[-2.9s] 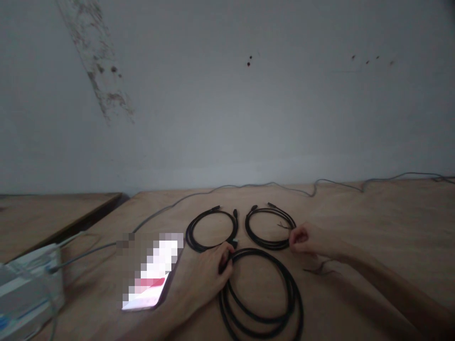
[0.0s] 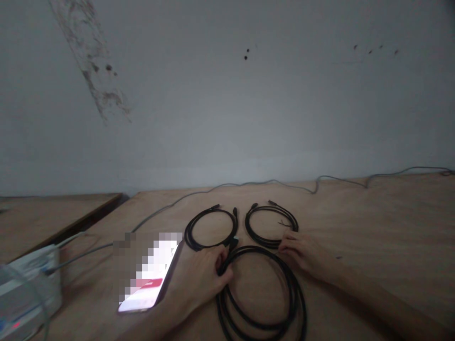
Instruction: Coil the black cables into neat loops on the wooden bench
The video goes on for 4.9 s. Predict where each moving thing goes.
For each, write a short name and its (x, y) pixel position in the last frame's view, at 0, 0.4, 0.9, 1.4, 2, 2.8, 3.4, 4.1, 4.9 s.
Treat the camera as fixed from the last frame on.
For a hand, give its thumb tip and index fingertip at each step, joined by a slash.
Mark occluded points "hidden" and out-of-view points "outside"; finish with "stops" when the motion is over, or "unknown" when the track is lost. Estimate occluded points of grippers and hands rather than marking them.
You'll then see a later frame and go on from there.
right hand: (284, 250)/(279, 258) (282, 251)/(278, 261) (280, 253)/(275, 260) (271, 252)/(273, 247) (270, 250)/(274, 254) (275, 257)/(270, 253) (277, 264)/(266, 257) (279, 263)/(265, 259) (280, 261)/(265, 253)

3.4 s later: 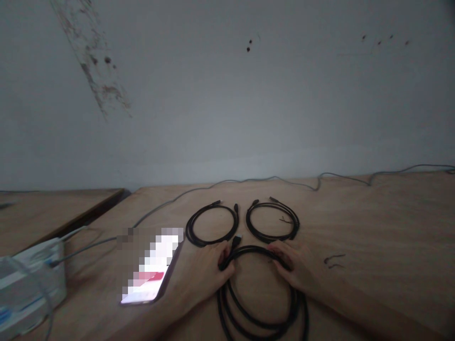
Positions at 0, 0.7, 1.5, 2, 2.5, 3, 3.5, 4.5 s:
right hand: (277, 260)/(266, 253) (279, 259)/(265, 255) (280, 257)/(265, 249) (275, 249)/(273, 251) (276, 246)/(273, 236) (281, 245)/(276, 239) (274, 246)/(274, 246) (273, 249)/(270, 250)

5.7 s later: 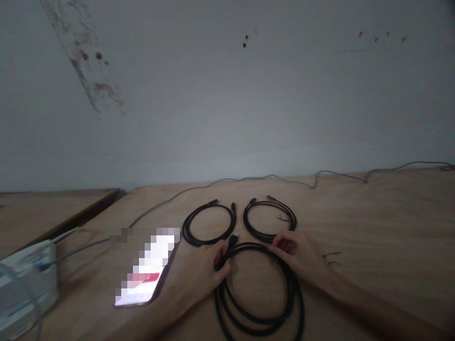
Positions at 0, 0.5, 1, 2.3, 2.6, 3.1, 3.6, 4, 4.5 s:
left hand: (227, 261)/(222, 264) (227, 260)/(222, 264) (227, 261)/(223, 264) (227, 262)/(226, 262) (227, 263)/(226, 264) (228, 263)/(227, 263) (228, 264)/(227, 264) (228, 263)/(225, 264) (237, 268)/(223, 271)
right hand: (270, 247)/(273, 252) (271, 244)/(270, 240) (277, 247)/(261, 248) (275, 262)/(267, 252) (275, 255)/(275, 251) (269, 249)/(269, 246) (270, 248)/(273, 249) stops

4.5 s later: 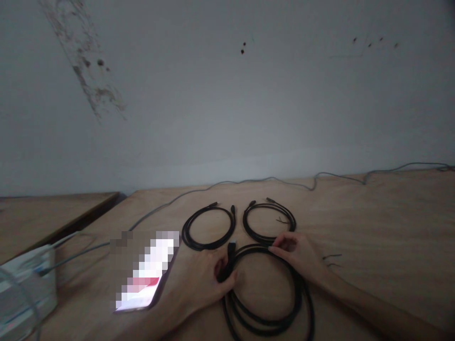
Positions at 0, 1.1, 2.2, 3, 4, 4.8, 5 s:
left hand: (236, 271)/(223, 274) (236, 290)/(237, 269) (238, 300)/(246, 277) (242, 286)/(246, 259) (242, 284)/(249, 259) (241, 286)/(245, 259) (237, 281)/(246, 260)
right hand: (270, 248)/(273, 252) (274, 243)/(277, 249) (276, 248)/(275, 246) (275, 250)/(274, 247) (278, 247)/(278, 248) (272, 252)/(280, 246) (276, 259)/(287, 249)

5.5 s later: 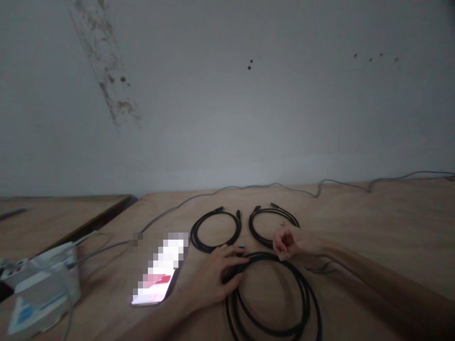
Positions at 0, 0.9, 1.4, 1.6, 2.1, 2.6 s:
right hand: (281, 262)/(287, 253) (273, 256)/(283, 269) (281, 264)/(276, 270) (286, 266)/(278, 271) (285, 262)/(286, 268) (269, 251)/(286, 267)

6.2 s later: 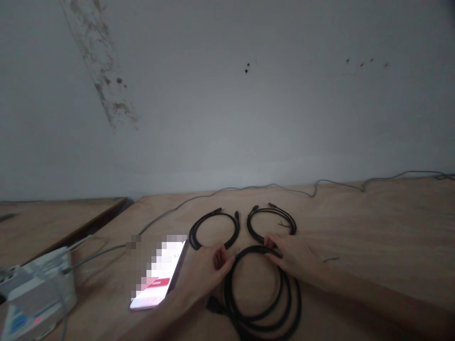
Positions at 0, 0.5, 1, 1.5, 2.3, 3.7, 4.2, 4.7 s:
left hand: (234, 257)/(225, 265) (237, 268)/(223, 270) (233, 268)/(230, 260) (238, 261)/(234, 254) (237, 271)/(235, 269) (240, 269)/(228, 279) (234, 266)/(226, 278) (232, 267)/(225, 277)
right hand: (271, 256)/(268, 248) (276, 262)/(272, 253) (272, 265)/(278, 255) (272, 258)/(273, 255) (279, 271)/(275, 263) (266, 247)/(269, 253) (279, 267)/(289, 263) (284, 261)/(282, 258)

